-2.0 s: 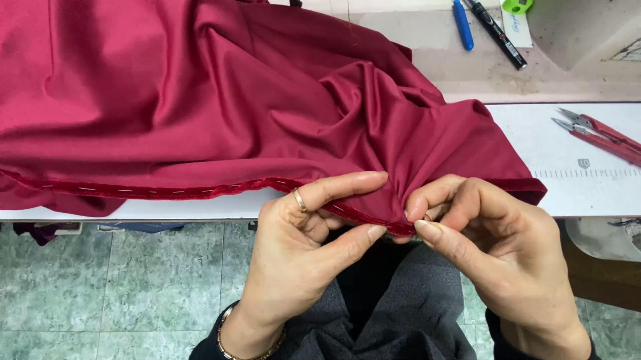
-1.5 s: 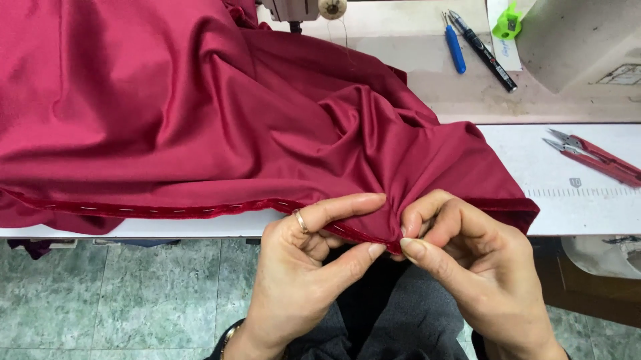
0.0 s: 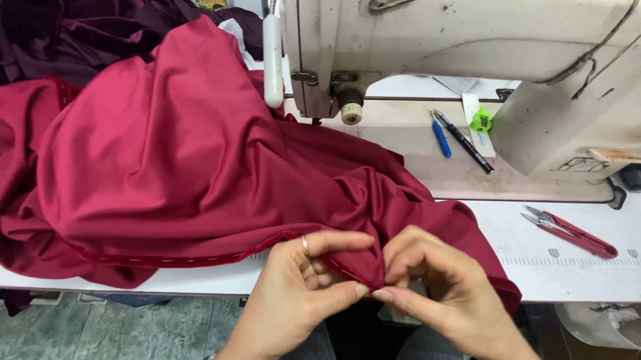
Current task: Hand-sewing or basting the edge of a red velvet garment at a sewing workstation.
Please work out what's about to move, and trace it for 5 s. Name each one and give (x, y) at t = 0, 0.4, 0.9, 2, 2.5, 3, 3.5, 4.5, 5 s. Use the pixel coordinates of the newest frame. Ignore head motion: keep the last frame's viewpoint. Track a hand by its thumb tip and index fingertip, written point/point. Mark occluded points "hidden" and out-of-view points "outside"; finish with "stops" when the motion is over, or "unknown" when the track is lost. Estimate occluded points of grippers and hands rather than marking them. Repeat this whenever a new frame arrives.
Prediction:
red velvet garment: (238, 180) (222, 173) (226, 192) (240, 194) (240, 199) (236, 206) (230, 207) (225, 215) (230, 215)
sewing needle with thread: (373, 292) (344, 259) (354, 208) (534, 167) (435, 248) (376, 220) (363, 215) (480, 170) (487, 171)
left hand: (366, 289)/(373, 243) (354, 267)/(358, 183) (368, 280)/(360, 283) (332, 294)/(339, 261) (337, 280)/(344, 281) (344, 296)/(346, 298) (328, 302)/(327, 311) (306, 288)/(301, 311) (304, 289)/(301, 308)
right hand: (378, 296)/(389, 287) (349, 260)/(357, 262) (354, 209)/(364, 212) (585, 157)/(581, 169) (439, 245)/(416, 230) (362, 250)/(374, 252) (360, 258)/(340, 231) (478, 173)/(489, 180) (491, 172)/(499, 178)

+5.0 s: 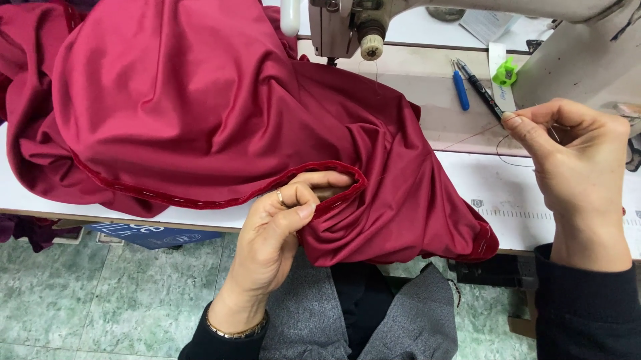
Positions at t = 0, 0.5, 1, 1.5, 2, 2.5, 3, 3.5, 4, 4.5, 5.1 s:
red velvet garment: (242, 125) (244, 119) (263, 118) (273, 118) (368, 85) (289, 120) (323, 114) (311, 122) (321, 121) (344, 119) (349, 124)
sewing needle with thread: (503, 114) (551, 130) hidden hidden hidden (591, 97) (507, 143) (439, 181) hidden hidden hidden
left hand: (311, 209)/(307, 227) (371, 192)/(361, 192) (437, 228)/(418, 227) (419, 195)/(431, 176) (198, 85)/(222, 49) (205, 96)/(212, 92) (373, 203)/(391, 163) (389, 206)/(396, 199) (409, 197)/(401, 210) (375, 177)/(369, 164) (270, 112)/(269, 124)
right hand: (506, 115)/(513, 122) (553, 134)/(550, 118) (484, 227)/(465, 181) (517, 207)/(504, 167) outside (605, 114)/(570, 135) (550, 147)/(522, 111) (493, 164)/(485, 185) (441, 211)/(471, 213) outside outside

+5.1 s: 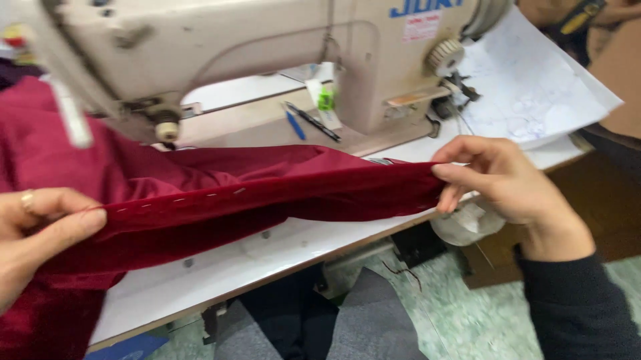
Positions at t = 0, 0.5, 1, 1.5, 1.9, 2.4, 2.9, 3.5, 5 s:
red velvet garment: (160, 205) (98, 216) (75, 214) (105, 224) (102, 226) (111, 224) (115, 238) (115, 238) (100, 216)
sewing needle with thread: hidden hidden hidden (301, 203) (273, 205) (315, 185) (357, 183) (330, 203) (245, 218)
left hand: (103, 216)/(110, 226) (113, 221)/(124, 240) (45, 213)/(46, 215) (143, 283)/(141, 270) (130, 277)/(128, 268) (132, 283)/(132, 273) (332, 303)/(333, 256) outside/(295, 339) (209, 228)/(202, 206)
right hand: (436, 174)/(431, 168) (430, 160)/(420, 161) (479, 127)/(482, 120) (402, 182)/(395, 175) (292, 214)/(282, 215) (320, 185)/(319, 184) (354, 198)/(346, 201) (330, 214)/(329, 215) (246, 222)/(243, 220)

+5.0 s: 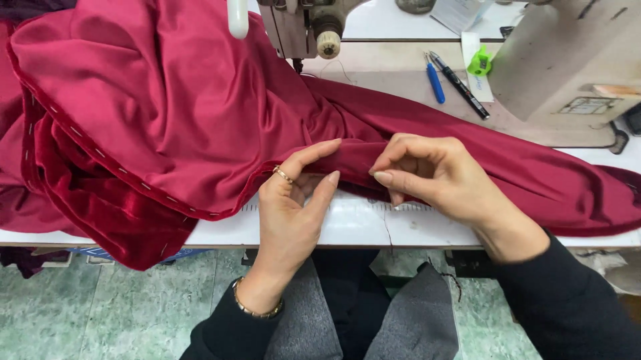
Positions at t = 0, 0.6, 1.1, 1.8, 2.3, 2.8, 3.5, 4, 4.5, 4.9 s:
red velvet garment: (245, 120) (252, 107) (257, 109) (261, 111) (258, 113) stops
sewing needle with thread: (371, 174) (357, 171) (356, 172) (356, 174) (356, 176) stops
left hand: (337, 173)/(337, 144) (344, 170)/(326, 131) (343, 170)/(325, 132) (342, 172)/(324, 134) (344, 175)/(329, 131) stops
right hand: (377, 180)/(373, 176) (371, 176)/(364, 175) (369, 178)/(362, 176) (367, 179)/(363, 178) (367, 181)/(362, 181) stops

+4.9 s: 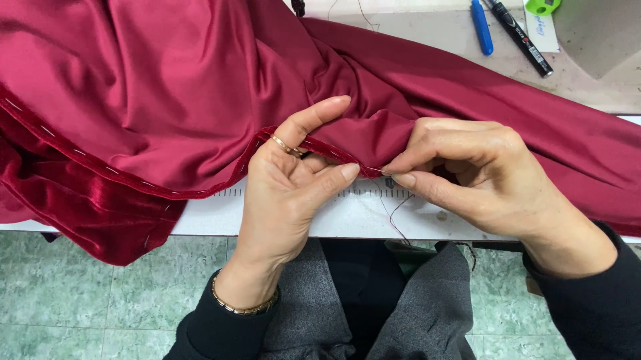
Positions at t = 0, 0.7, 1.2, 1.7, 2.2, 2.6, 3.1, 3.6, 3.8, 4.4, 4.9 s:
red velvet garment: (238, 88) (239, 89) (241, 91) (245, 94) (247, 96) (249, 97) (243, 88) (241, 88) (240, 87) (237, 83) (232, 78)
left hand: (359, 170)/(345, 103) (362, 171)/(347, 102) (364, 177)/(345, 106) (367, 177)/(349, 112) (370, 178)/(352, 115) (370, 180)/(354, 117) (370, 176)/(354, 107) stops

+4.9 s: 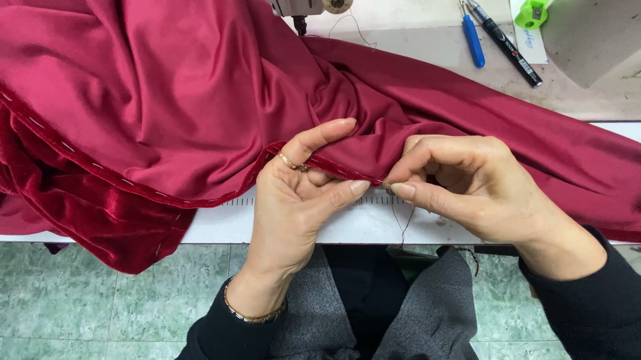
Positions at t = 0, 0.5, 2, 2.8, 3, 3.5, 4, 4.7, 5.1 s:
red velvet garment: (240, 100) (230, 98) (219, 126) (222, 125) (223, 126) stops
sewing needle with thread: (383, 184) (381, 187) (388, 222) stops
left hand: (368, 187)/(350, 124) (372, 190)/(345, 136) (343, 222)/(319, 161) (353, 231)/(333, 161) (353, 231)/(333, 163) (357, 228)/(325, 171) (359, 228)/(337, 163) stops
right hand: (395, 192)/(391, 191) (384, 190)/(393, 190) (401, 223)/(416, 238) (404, 222)/(414, 232) stops

